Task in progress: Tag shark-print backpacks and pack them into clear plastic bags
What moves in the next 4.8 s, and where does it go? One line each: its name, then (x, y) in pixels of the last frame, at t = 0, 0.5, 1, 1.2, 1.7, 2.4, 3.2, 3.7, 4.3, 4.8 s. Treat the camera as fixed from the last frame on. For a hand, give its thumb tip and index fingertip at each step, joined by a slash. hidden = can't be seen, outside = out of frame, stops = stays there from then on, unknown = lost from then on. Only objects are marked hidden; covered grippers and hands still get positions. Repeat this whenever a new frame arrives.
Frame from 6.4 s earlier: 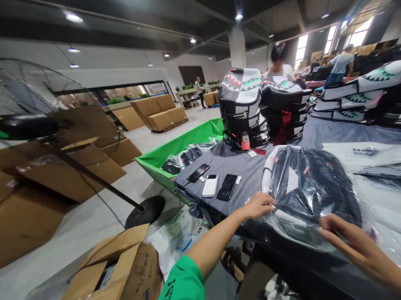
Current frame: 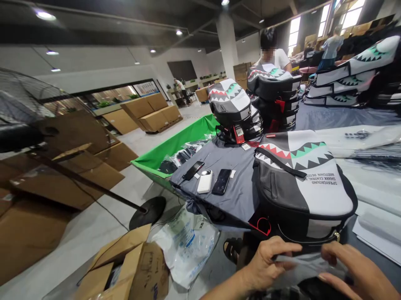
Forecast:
grey and white shark-print backpack: (303, 183) (303, 183) (303, 183) (303, 183) (303, 183) (303, 183) (303, 183) (301, 184) (308, 174) (315, 178)
translucent white wrapping sheet: (304, 268) (300, 264) (297, 260) (292, 250) (303, 259) (314, 250) (306, 245) (307, 249) (312, 218) (339, 214)
red and black hang tags: (258, 229) (256, 229) (253, 227) (248, 237) (248, 237) (248, 237) (248, 237) (248, 237) hidden hidden
left hand: (298, 276)/(303, 258) (267, 242)/(261, 218) (247, 218)/(247, 217) (289, 263)/(297, 255) (295, 251)/(296, 249) (288, 243)/(298, 245) (287, 242)/(293, 241) (295, 251)/(284, 241) (297, 233)/(282, 205) (314, 213)/(297, 205)

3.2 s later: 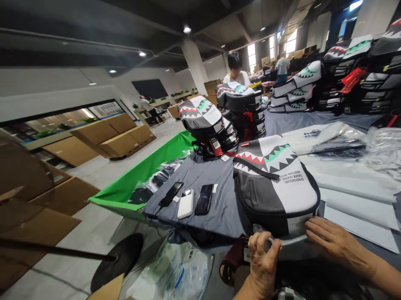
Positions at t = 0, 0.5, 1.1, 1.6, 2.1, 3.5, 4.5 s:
grey and white shark-print backpack: (276, 183) (276, 184) (276, 174) (281, 178) (275, 178) (272, 183) (271, 187)
translucent white wrapping sheet: (289, 242) (292, 245) (284, 215) (301, 206) (288, 215) (292, 239) (297, 242)
left hand: (273, 244)/(278, 241) (283, 251)/(272, 244) (275, 233)/(258, 209) (283, 210)/(269, 206) (265, 211)/(264, 220) (278, 236)/(277, 238) (281, 260)/(286, 255)
right hand: (314, 237)/(306, 236) (308, 228)/(312, 239) (306, 210)/(310, 203) (319, 191)/(317, 196) (313, 209)/(305, 215) (309, 217)/(305, 228) (326, 235)/(320, 233)

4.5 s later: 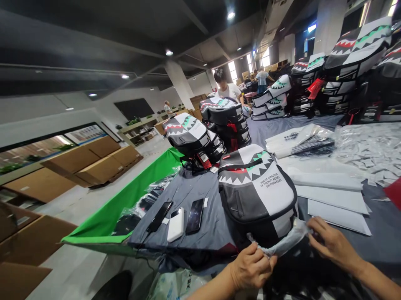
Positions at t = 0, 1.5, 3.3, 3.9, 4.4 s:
translucent white wrapping sheet: (285, 242) (280, 228) (297, 219) stops
left hand: (273, 263)/(277, 257) (281, 239)/(283, 238) (296, 226)/(295, 235) (314, 246)/(298, 234) (298, 225)/(297, 232)
right hand: (308, 229)/(304, 228) (291, 232)/(280, 224) outside (303, 228)/(303, 236) (295, 226)/(292, 230)

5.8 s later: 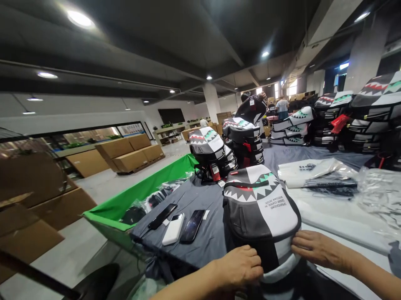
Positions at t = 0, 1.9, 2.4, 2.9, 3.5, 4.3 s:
grey and white shark-print backpack: (260, 212) (242, 216) (242, 216) (233, 211) (234, 212) (230, 212)
translucent white wrapping sheet: (282, 268) (218, 271) stops
translucent white wrapping sheet: (357, 285) (357, 285) (357, 285) (357, 285) (357, 285) (347, 275)
red and black hang tags: hidden (281, 281) (295, 296) (264, 290) outside hidden
left hand: (261, 283)/(256, 273) outside (260, 277)/(267, 266) (237, 273)/(242, 263) (234, 271)/(239, 268) outside/(273, 298)
right hand: (300, 247)/(290, 253) outside/(298, 297) (289, 269)/(284, 256) (273, 279)/(267, 253) (278, 299)/(279, 293) (355, 273)/(367, 281)

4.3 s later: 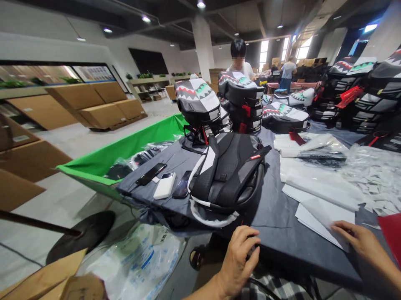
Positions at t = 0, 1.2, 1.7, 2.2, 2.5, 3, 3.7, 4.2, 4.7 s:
translucent white wrapping sheet: (321, 227) (304, 266) (279, 246) (259, 231) (255, 236) (255, 237) (271, 239) (273, 237) (273, 234)
red and black hang tags: hidden (243, 247) (253, 244) (264, 250) (259, 251) (254, 245) (248, 249) stops
left hand: (256, 248)/(262, 243) (297, 273)/(293, 270) (249, 221)/(251, 224) (260, 235)/(257, 237) (247, 234)/(241, 233) (239, 219)/(236, 219) (236, 219)/(234, 219) (240, 214)/(234, 215) (243, 218)/(241, 217)
right hand: (328, 226)/(333, 230) (300, 265)/(299, 260) unknown

